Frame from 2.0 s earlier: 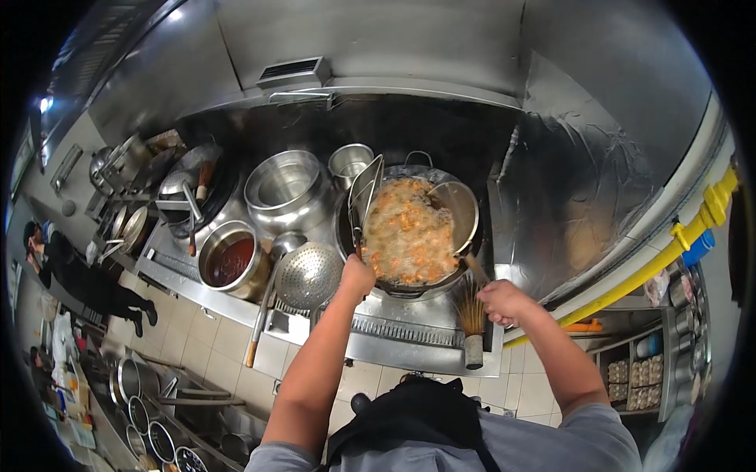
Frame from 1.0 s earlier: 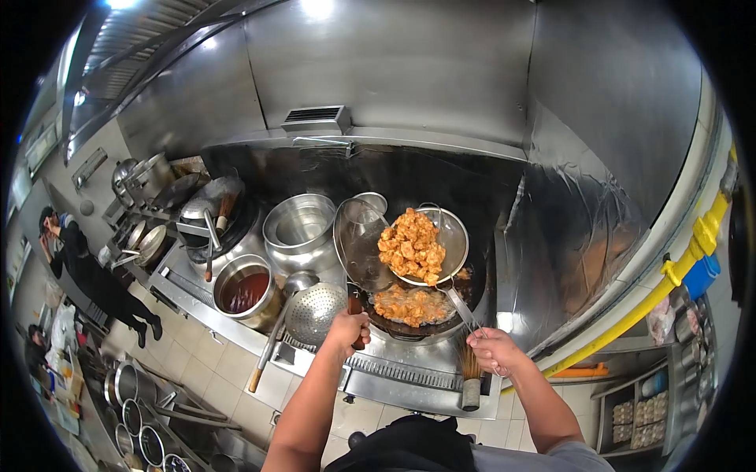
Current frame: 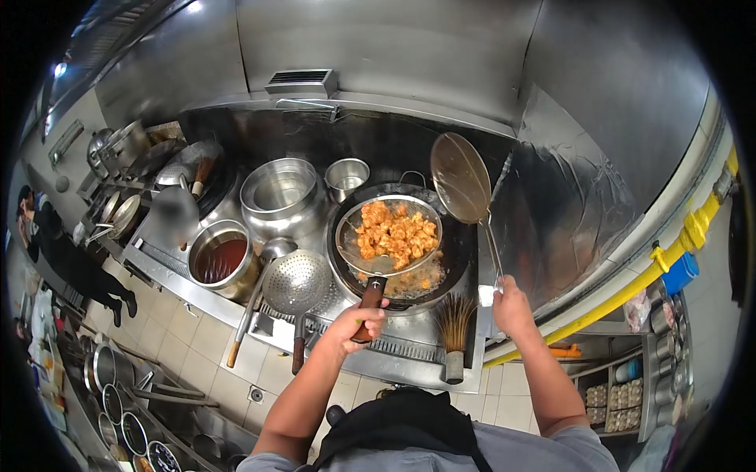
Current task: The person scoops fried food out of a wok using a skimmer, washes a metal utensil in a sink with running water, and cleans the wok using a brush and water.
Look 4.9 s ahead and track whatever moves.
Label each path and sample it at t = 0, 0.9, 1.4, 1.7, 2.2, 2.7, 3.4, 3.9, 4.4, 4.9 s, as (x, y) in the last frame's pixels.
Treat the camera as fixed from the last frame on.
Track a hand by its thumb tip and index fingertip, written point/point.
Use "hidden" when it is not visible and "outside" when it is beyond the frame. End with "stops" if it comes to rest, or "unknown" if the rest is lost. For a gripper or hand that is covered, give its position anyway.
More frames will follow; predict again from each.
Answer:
mesh strainer with wooden handle: (387, 240) (365, 205) (342, 239) (355, 242) (387, 245) (387, 250) (377, 256) (364, 253) (350, 250) (354, 217)
mesh skimmer with wire handle: (462, 181) (415, 225) (437, 224) (430, 204) (416, 198) (422, 200) (402, 194) (425, 219) (444, 242) (399, 277)
batch of golden fried food pieces: (396, 234) (367, 198) (348, 232) (363, 234) (395, 235) (394, 241) (385, 245) (373, 240) (360, 235) (362, 212)
left hand: (383, 312)/(385, 302) (359, 294)/(358, 280) (343, 326)/(341, 310) (360, 322)/(355, 307) (389, 313)/(388, 302) (381, 328)/(384, 314) (371, 346)/(378, 325) unknown
right hand: (499, 292)/(499, 284) (434, 292)/(435, 291) (471, 306)/(468, 305) (491, 308)/(487, 306) (475, 315)/(476, 308) (489, 317)/(489, 306) (497, 310)/(498, 298) unknown

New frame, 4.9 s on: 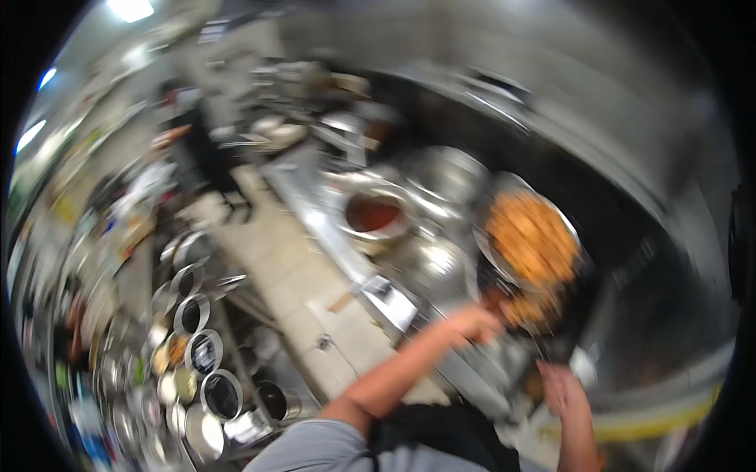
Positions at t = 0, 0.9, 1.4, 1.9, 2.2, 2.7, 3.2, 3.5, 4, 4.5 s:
mesh strainer with wooden handle: (526, 238) (479, 204) (401, 207) (376, 210) (371, 208) (369, 209) (366, 208) (367, 200) (362, 190) (367, 203)
mesh skimmer with wire handle: (534, 309) (543, 278) (526, 293) (520, 283) (512, 258) (449, 248) (467, 229) (465, 212) (363, 217) (354, 240)
batch of golden fried food pieces: (530, 237) (486, 197) (408, 198) (380, 203) (377, 202) (375, 202) (372, 202) (370, 193) (366, 179) (375, 198)
left hand: (498, 327)/(504, 316) (464, 282)/(472, 268) (388, 272)/(396, 260) (364, 269)/(370, 260) (354, 262)/(364, 258) (347, 255)/(358, 258) (337, 251)/(350, 256) (353, 257)/(357, 251) (334, 247)/(338, 239) (322, 238)/(338, 254)
right hand: (553, 366)/(549, 370) (555, 357)/(553, 360) (553, 381)/(548, 381) (538, 377)/(535, 378) (536, 360)/(533, 361) (479, 345)/(482, 334) (470, 326)/(471, 322) (457, 298)/(455, 298) (355, 281)/(355, 276) (361, 340)/(362, 359)

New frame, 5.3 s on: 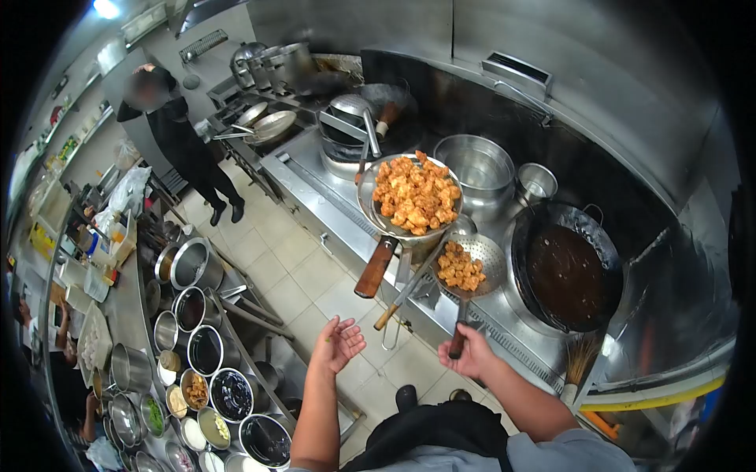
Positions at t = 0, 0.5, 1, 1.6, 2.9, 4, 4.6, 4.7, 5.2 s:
perforated steel skimmer: (470, 267) (481, 277) (493, 281) (437, 163) (508, 217) (511, 262) (355, 122) (281, 141) (350, 198)
left hand: (336, 316)/(353, 322) (333, 324)/(346, 327) (335, 300)/(345, 305) (398, 206)/(361, 168) (353, 226)/(330, 212) (377, 441)/(380, 443) (386, 411)/(382, 404) (372, 411)/(371, 400) (302, 441)/(314, 422)
right hand: (460, 325)/(452, 339) (481, 346)/(484, 355) (527, 379)/(531, 382) (485, 249)/(491, 253) (520, 305)/(527, 307) (510, 347)/(514, 347) (377, 187)/(377, 192) (297, 177)/(302, 179) (314, 219)/(313, 223)

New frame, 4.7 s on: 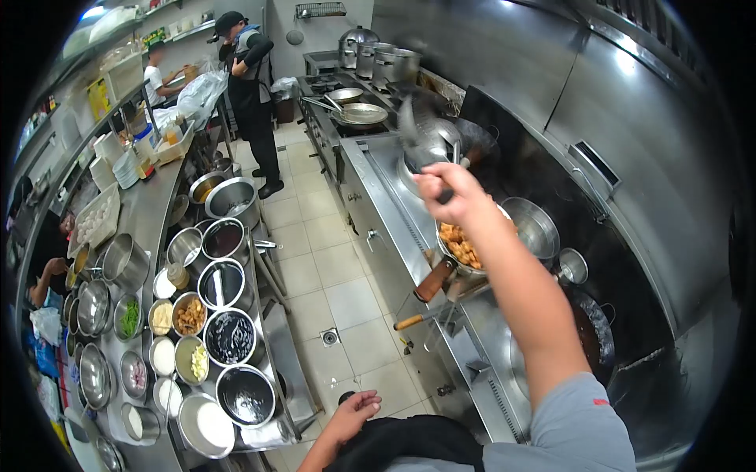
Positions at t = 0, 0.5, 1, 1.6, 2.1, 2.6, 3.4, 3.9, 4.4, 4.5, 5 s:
perforated steel skimmer: (419, 136) (419, 211) (419, 220) (418, 231) stops
long steel ladle: (439, 310) (439, 310) (439, 310) (439, 310) (439, 310) (439, 310) (461, 302) (561, 344) (609, 373) (607, 381) (580, 379)
steel oil pot: hidden hidden hidden hidden hidden hidden outside (385, 462) (544, 332) (544, 312) (517, 308)
left hand: (375, 404)/(374, 395) (303, 410)/(318, 395) outside/(353, 457) outside (287, 441)/(282, 438) (278, 439)/(275, 438) outside outside (518, 350)/(515, 352) (521, 328)/(518, 331) (495, 314)/(493, 319)
right hand: (425, 173)/(427, 176) (381, 214)/(378, 217) (326, 213)/(334, 218) (403, 440)/(403, 439) outside outside (404, 314)/(401, 315) (533, 390)/(535, 394) (583, 433)/(585, 428) (589, 427)/(590, 426) (583, 410)/(579, 410)

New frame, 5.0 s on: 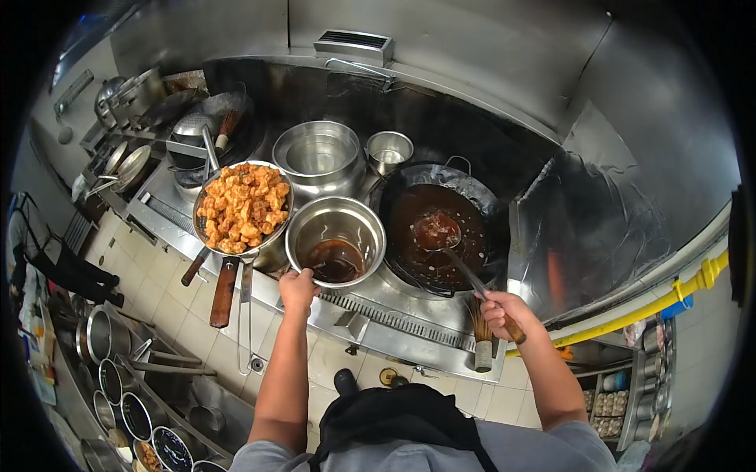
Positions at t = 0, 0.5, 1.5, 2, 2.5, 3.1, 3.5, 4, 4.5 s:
long steel ladle: (459, 263) (455, 245) (373, 266) (459, 234) (465, 248) (470, 264) stops
steel oil pot: (335, 242) (337, 247) (334, 257) stops
folded white towel: outside outside outside outside outside (292, 455) (352, 416) (374, 371) (378, 342)
left hand: (308, 271)/(312, 275) (314, 272)/(319, 281) outside outside unknown
right hand: (487, 295)/(483, 297) (509, 288)/(492, 289) (437, 333)/(424, 310) (488, 331)/(495, 302) unknown

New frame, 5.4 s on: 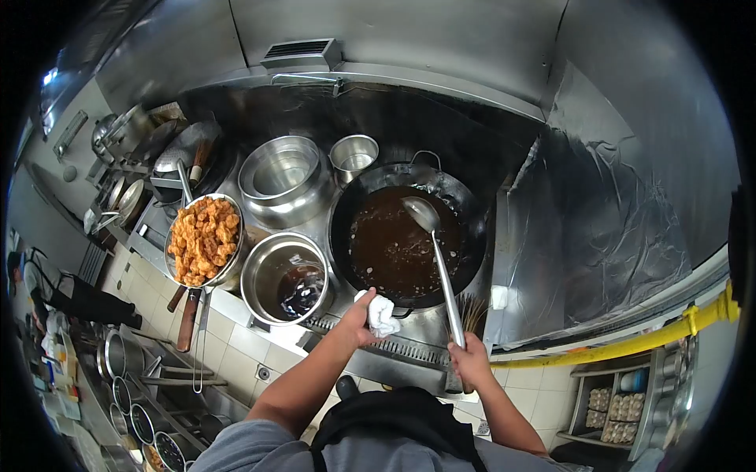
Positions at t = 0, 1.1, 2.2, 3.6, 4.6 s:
long steel ladle: (441, 264) (444, 172) (454, 162) (341, 217) (340, 221)
folded white towel: (379, 315) (386, 314) (409, 391) (362, 468) outside
black two-handled wok: (406, 236) (406, 235) (413, 272) (357, 330) (368, 333)
left hand: (378, 289)/(388, 300) (393, 302)/(399, 306) (410, 376)/(418, 377) (357, 459)/(365, 459) (354, 463)/(367, 467)
right hand: (452, 344)/(458, 339) (475, 215)/(478, 210) (527, 224)/(537, 215) (397, 327)/(427, 322) (404, 338)/(418, 306)

